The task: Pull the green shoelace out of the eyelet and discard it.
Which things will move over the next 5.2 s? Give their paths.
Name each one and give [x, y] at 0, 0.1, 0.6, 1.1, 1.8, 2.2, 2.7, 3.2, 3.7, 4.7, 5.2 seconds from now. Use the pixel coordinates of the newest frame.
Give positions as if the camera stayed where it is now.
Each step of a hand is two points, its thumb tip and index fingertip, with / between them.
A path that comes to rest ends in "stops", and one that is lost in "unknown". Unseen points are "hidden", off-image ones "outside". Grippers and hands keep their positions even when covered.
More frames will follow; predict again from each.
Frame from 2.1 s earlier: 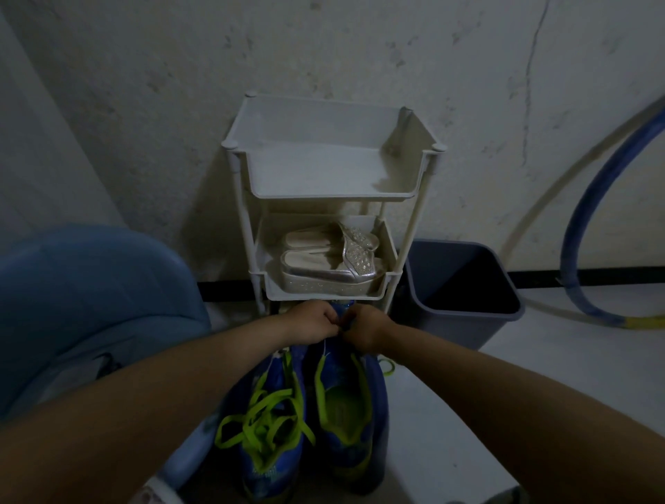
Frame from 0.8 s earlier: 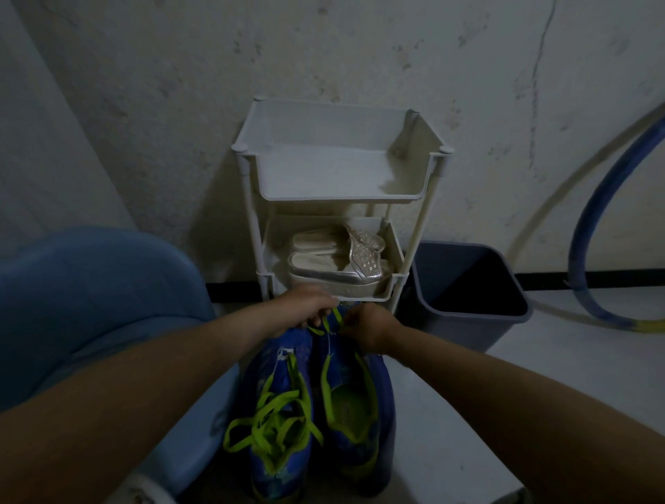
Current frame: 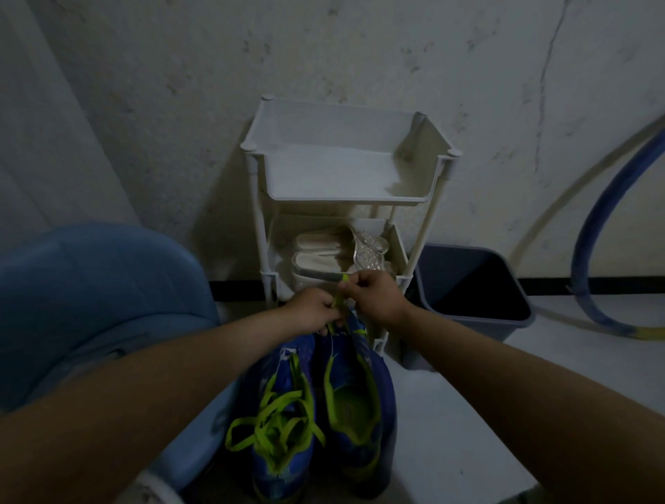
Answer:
neon green shoelace: [342, 296] [334, 295] [328, 290] [338, 289] [329, 284] [331, 277] [335, 293] [329, 291] [332, 298] [316, 307] [319, 293]
left hand: [345, 310]/[342, 321] [343, 305]/[339, 318] [326, 289]/[321, 287] [346, 313]/[340, 320] [326, 288]/[335, 289] [341, 307]/[339, 317] [328, 277]/[341, 283] [337, 313]/[339, 315] [334, 297]/[334, 305] [306, 300]/[296, 310] [328, 321]/[334, 315]
right hand: [341, 282]/[342, 292] [344, 287]/[345, 297] [345, 315]/[344, 319] [340, 289]/[340, 299] [342, 307]/[344, 315] [344, 286]/[342, 296] [345, 316]/[344, 322] [339, 300]/[340, 305] [342, 326]/[340, 325] [338, 332]/[334, 324] [335, 313]/[342, 317]

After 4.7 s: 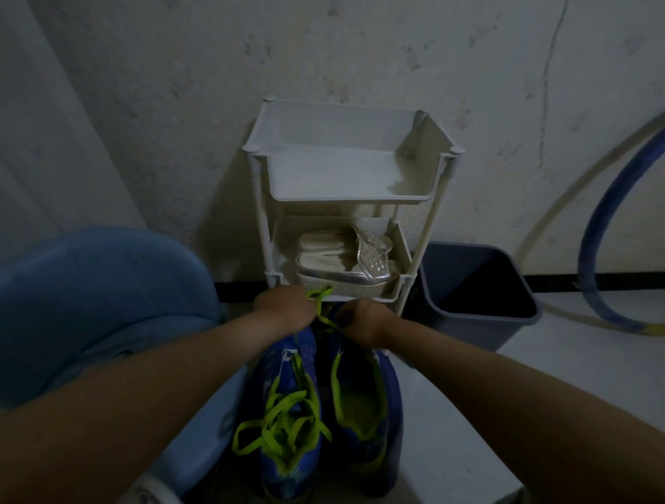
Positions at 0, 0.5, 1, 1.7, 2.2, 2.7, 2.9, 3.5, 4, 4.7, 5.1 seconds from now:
neon green shoelace: [321, 307] [323, 293] [336, 296] [336, 278] [320, 259] [351, 264] [341, 272] [319, 267] [313, 267] [285, 328] [281, 336]
left hand: [310, 299]/[300, 310] [333, 321]/[339, 314] [330, 265]/[337, 277] [350, 303]/[345, 314] [333, 257]/[344, 275] [359, 298]/[353, 308] [340, 276]/[345, 294] [313, 241]/[317, 259] [296, 234]/[311, 252] [282, 320]/[278, 338] [284, 348]/[273, 357]
right hand: [343, 331]/[339, 324] [340, 313]/[346, 316] [345, 322]/[345, 321] [341, 263]/[342, 276] [346, 315]/[346, 319] [359, 250]/[354, 259] [360, 278]/[348, 278] [358, 267]/[355, 277] [357, 293]/[358, 305] [293, 440]/[288, 386] [300, 394]/[303, 385]

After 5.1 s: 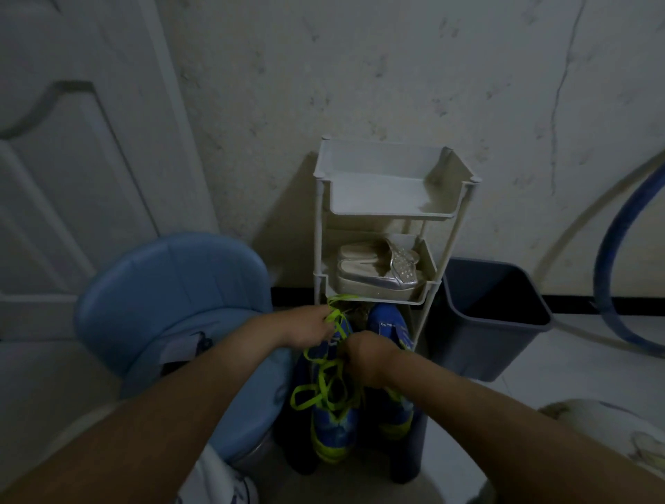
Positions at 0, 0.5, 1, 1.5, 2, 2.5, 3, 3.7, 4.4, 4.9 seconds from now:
neon green shoelace: [335, 317] [360, 295] [336, 248] [363, 266] [388, 276] [398, 272] [469, 276] [491, 307] hidden hidden
neon green shoelace: [324, 385] [337, 351] [351, 289] [376, 262] [395, 282] [408, 283] [462, 285] [490, 314] hidden hidden
left hand: [336, 327]/[327, 333] [364, 304]/[366, 313] [331, 232]/[336, 241] [368, 274]/[373, 281] [395, 279]/[397, 279] [400, 262]/[404, 261] [461, 289]/[468, 291] [497, 293]/[492, 286] [397, 310]/[402, 299] [329, 369]/[332, 327]
right hand: [347, 365]/[348, 361] [365, 294]/[358, 272] [348, 311]/[354, 321] [390, 261]/[376, 247] [405, 286]/[397, 286] [410, 302]/[409, 306] [464, 286]/[470, 269] [502, 290]/[508, 277] [416, 321]/[411, 317] [394, 377]/[377, 327]

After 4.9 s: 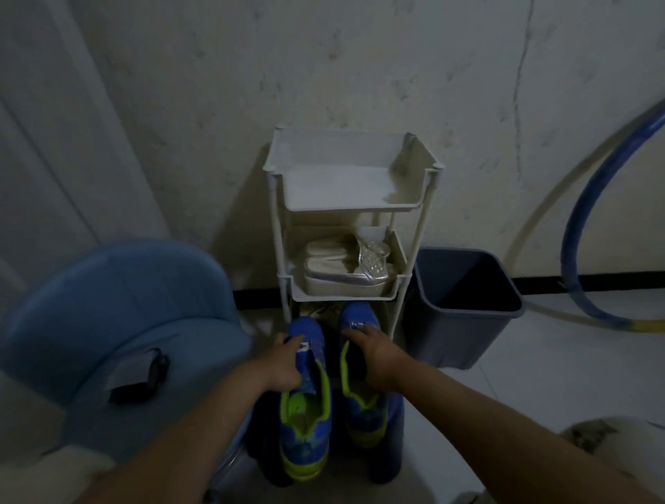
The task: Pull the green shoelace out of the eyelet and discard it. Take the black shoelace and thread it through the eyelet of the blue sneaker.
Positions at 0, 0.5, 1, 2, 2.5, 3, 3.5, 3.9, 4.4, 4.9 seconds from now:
blue sneaker with green trim: [306, 399] [313, 383] stops
clear plastic bag with white label: [136, 375] [136, 375] [167, 354] [232, 308] [330, 294] [357, 294] [352, 293] [340, 294] [353, 284] [348, 301]
black shoelace: [143, 385] [143, 385] [172, 365] [232, 325] [332, 313] [356, 312] [352, 319] [345, 316] [350, 307] [349, 310]
left hand: [297, 377]/[299, 331] [309, 360]/[306, 345] [194, 331]/[193, 321] [210, 326]/[223, 300] [321, 307]/[334, 266] [370, 274]/[358, 292] [355, 284]/[355, 296] [353, 277]/[349, 283] [338, 271]/[341, 283] [347, 260]/[350, 273]
right hand: [366, 380]/[346, 327] [357, 369]/[342, 330] [221, 343]/[213, 328] [242, 317]/[258, 294] [350, 272]/[348, 284] [354, 296]/[360, 296] [359, 288]/[364, 299] [351, 288]/[355, 290] [377, 270]/[374, 277] [355, 287]/[350, 289]

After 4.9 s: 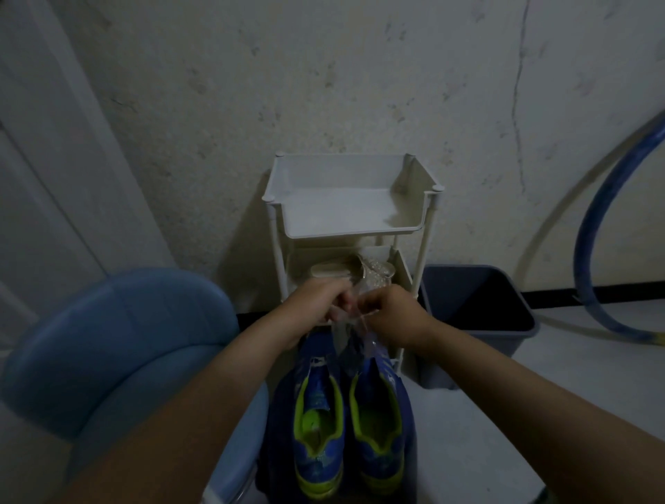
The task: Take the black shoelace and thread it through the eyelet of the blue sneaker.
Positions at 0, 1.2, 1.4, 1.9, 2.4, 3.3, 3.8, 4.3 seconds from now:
clear plastic bag with white label: [351, 330] [318, 326] [302, 336] [329, 335] [386, 308] [466, 321] hidden hidden
black shoelace: [353, 339] [367, 313] [367, 347] [377, 413] stops
left hand: [349, 289]/[352, 302] [284, 297]/[294, 289] [278, 293]/[301, 298] [329, 304]/[340, 291] [390, 326]/[380, 287] [464, 317]/[459, 301] [404, 328]/[403, 329] [362, 392]/[353, 380]
right hand: [358, 315]/[353, 317] [374, 305]/[370, 304] [375, 339]/[370, 341] [365, 330]/[366, 314] [404, 304]/[397, 283] [476, 305]/[473, 297] [408, 330]/[405, 327] [372, 392]/[375, 377]

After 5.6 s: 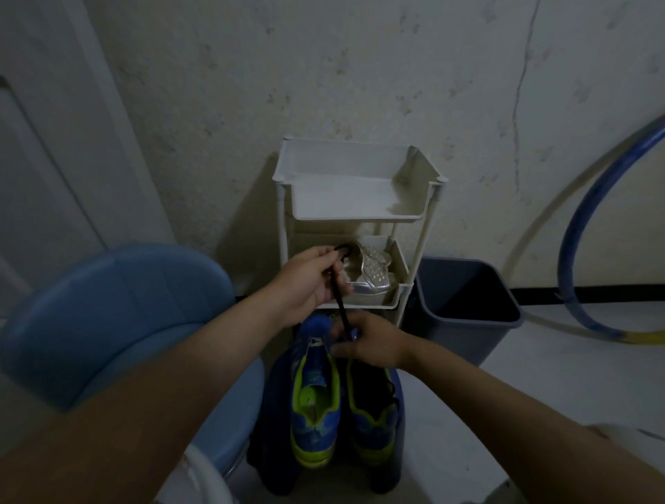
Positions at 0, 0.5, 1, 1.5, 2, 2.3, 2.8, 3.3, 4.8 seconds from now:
black shoelace: [340, 301] [333, 316] [299, 269] [333, 302] [311, 261] [294, 259] [333, 310] [343, 319] [334, 353]
left hand: [337, 254]/[340, 255] [322, 308]/[341, 300] [245, 230]/[256, 242] [320, 268]/[322, 246] [267, 225]/[267, 251] [226, 223]/[225, 236] [326, 262]/[313, 279] [329, 324]/[335, 324] [327, 312]/[329, 320]
right hand: [331, 348]/[333, 341] [338, 318]/[339, 339] [343, 318]/[349, 338] [324, 302]/[333, 325] [350, 297]/[353, 317] [361, 308]/[365, 331] [368, 282]/[351, 273] [355, 310]/[350, 297] [333, 317]/[333, 315]

